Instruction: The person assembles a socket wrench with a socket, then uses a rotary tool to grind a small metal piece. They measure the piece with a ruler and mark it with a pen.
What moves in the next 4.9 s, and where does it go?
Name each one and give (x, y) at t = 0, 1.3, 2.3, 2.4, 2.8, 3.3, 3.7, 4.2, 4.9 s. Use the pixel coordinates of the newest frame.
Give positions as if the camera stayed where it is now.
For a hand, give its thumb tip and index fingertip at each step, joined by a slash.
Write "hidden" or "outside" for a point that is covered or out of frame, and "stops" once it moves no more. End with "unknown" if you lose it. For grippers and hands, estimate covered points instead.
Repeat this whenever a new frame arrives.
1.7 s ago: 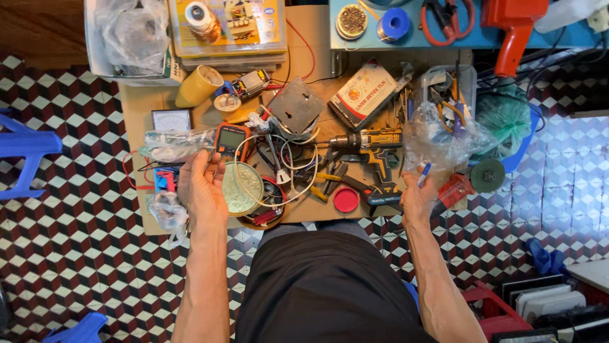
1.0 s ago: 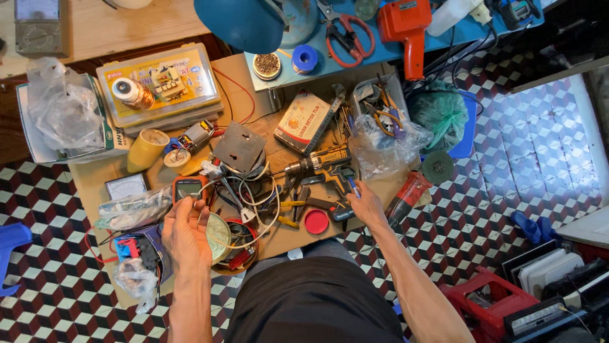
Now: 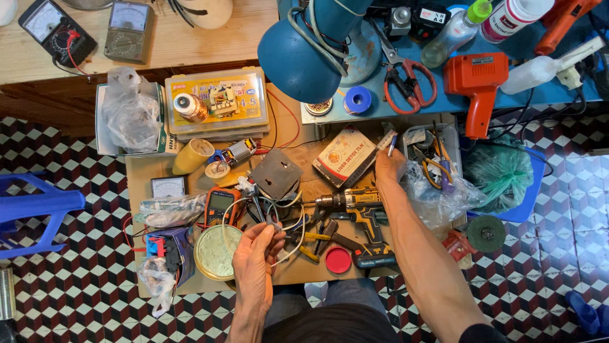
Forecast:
blue and white marker pen: (392, 146) (323, 183) (325, 190) stops
white measuring ruler strip: (385, 141) (305, 193) (319, 206) (319, 207) (317, 207) (317, 208) (317, 209) (317, 208) (319, 213)
thin metal rod piece: (286, 228) (245, 177) (250, 183) stops
left hand: (266, 230)/(265, 225) (272, 180)/(280, 172) (280, 185)/(285, 179) (280, 186)/(285, 180) (279, 186)/(285, 180) (278, 187)/(285, 181) (278, 189)/(284, 183) stops
right hand: (379, 141)/(378, 145) (309, 192)/(305, 185) (310, 199)/(305, 191) (310, 199)/(304, 191) (308, 198)/(304, 191) (306, 199)/(302, 194) (306, 199)/(302, 195) (307, 198)/(302, 194) (309, 203)/(301, 198)

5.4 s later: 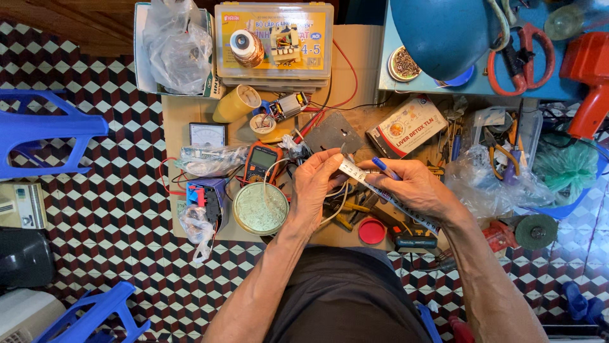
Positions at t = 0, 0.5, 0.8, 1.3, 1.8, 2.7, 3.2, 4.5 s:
blue and white marker pen: (387, 170) (389, 169) (389, 168) (392, 169) (417, 169) (405, 167) (376, 182) (431, 174)
white measuring ruler strip: (383, 191) (385, 191) (385, 191) (387, 193) (375, 191) (370, 165) (373, 157) (382, 174)
left hand: (337, 158)/(341, 154) (338, 157)/(343, 153) (338, 156)/(343, 153) (338, 158)/(342, 154) (331, 157)/(334, 152) (334, 145)/(337, 139) (339, 136)/(341, 129) (339, 143)/(340, 137)
right hand: (371, 179)/(360, 169) (372, 178)/(362, 170) (373, 178)/(363, 168) (375, 178)/(368, 164) (412, 154)/(399, 149) (417, 162)/(411, 158) (383, 176)/(376, 171) (444, 187)/(427, 163)

